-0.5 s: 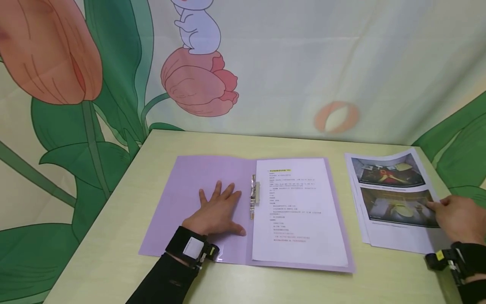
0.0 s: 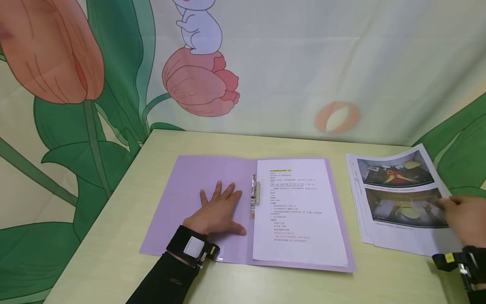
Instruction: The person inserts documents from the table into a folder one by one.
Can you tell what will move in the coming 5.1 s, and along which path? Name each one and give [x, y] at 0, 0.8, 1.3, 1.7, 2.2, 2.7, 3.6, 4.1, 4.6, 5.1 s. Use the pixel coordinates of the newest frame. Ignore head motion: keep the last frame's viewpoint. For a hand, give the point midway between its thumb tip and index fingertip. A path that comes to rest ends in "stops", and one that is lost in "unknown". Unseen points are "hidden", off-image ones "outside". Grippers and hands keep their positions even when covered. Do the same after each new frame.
sheet with two large stacked photos: [402, 197] [344, 173] [301, 202] [304, 205] [300, 206] [298, 207] stops
right hand: [442, 198] [371, 188] [329, 205] [330, 206] [328, 208] [325, 208] [329, 204] [327, 205] [329, 205] [331, 204]

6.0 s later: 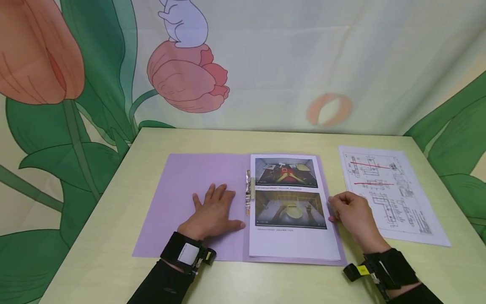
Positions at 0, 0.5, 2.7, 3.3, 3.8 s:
technical drawing sheet with red lines: [387, 192] [387, 192] hidden [319, 180] [309, 197]
right hand: [326, 197] [361, 185] unknown

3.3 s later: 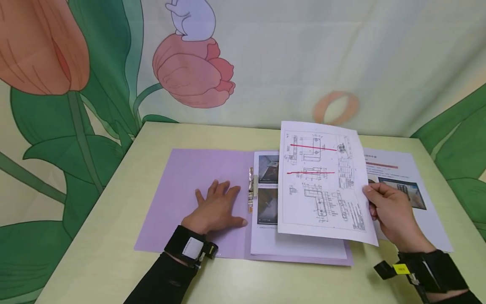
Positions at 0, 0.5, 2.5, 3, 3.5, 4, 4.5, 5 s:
technical drawing sheet with red lines: [323, 181] [312, 197] [295, 198] stops
right hand: [358, 186] [343, 194] [328, 198] [327, 198] [330, 198] [341, 195] [409, 197] [412, 205]

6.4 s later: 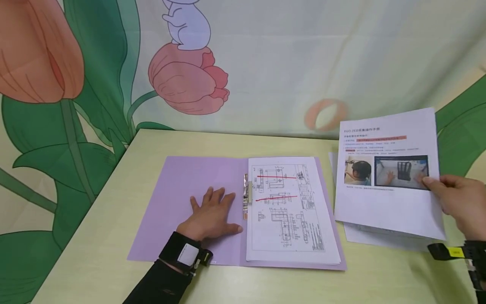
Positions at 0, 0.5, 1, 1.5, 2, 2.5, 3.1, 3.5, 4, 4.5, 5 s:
manual sheet with red highlights and two small photos: [388, 173] [368, 160] [331, 168] [311, 203] [298, 204] [293, 205] stops
right hand: [422, 179] [390, 170] [356, 181] [334, 203] [322, 205] [318, 206] [318, 205] [316, 204] [316, 203] [329, 199] [397, 198]

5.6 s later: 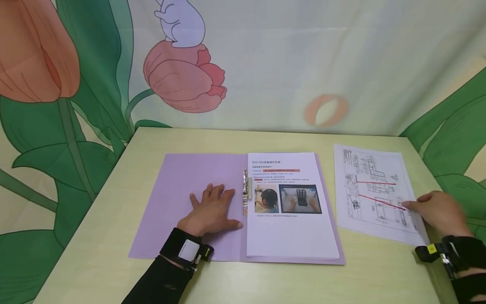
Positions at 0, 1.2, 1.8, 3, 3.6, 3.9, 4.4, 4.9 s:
technical drawing sheet with diverging red lines: [377, 192] hidden [310, 198] [294, 200] [291, 201] stops

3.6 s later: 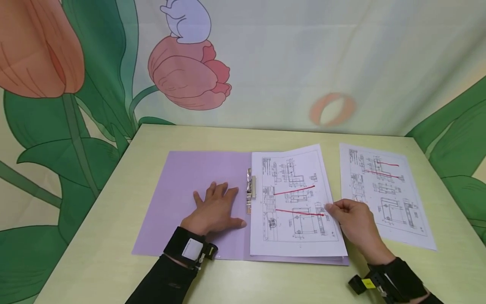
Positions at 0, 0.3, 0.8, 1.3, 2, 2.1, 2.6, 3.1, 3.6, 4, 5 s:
technical drawing sheet with short red lines: [383, 192] [383, 192] [383, 192] [383, 192] [383, 192] [383, 192] [382, 191] [387, 190] [396, 177] [377, 160] [302, 202]
right hand: [323, 206] [324, 206] [324, 209] [338, 202] [410, 200] [407, 205] [406, 204] [417, 195] [436, 177] [405, 168] [332, 201]

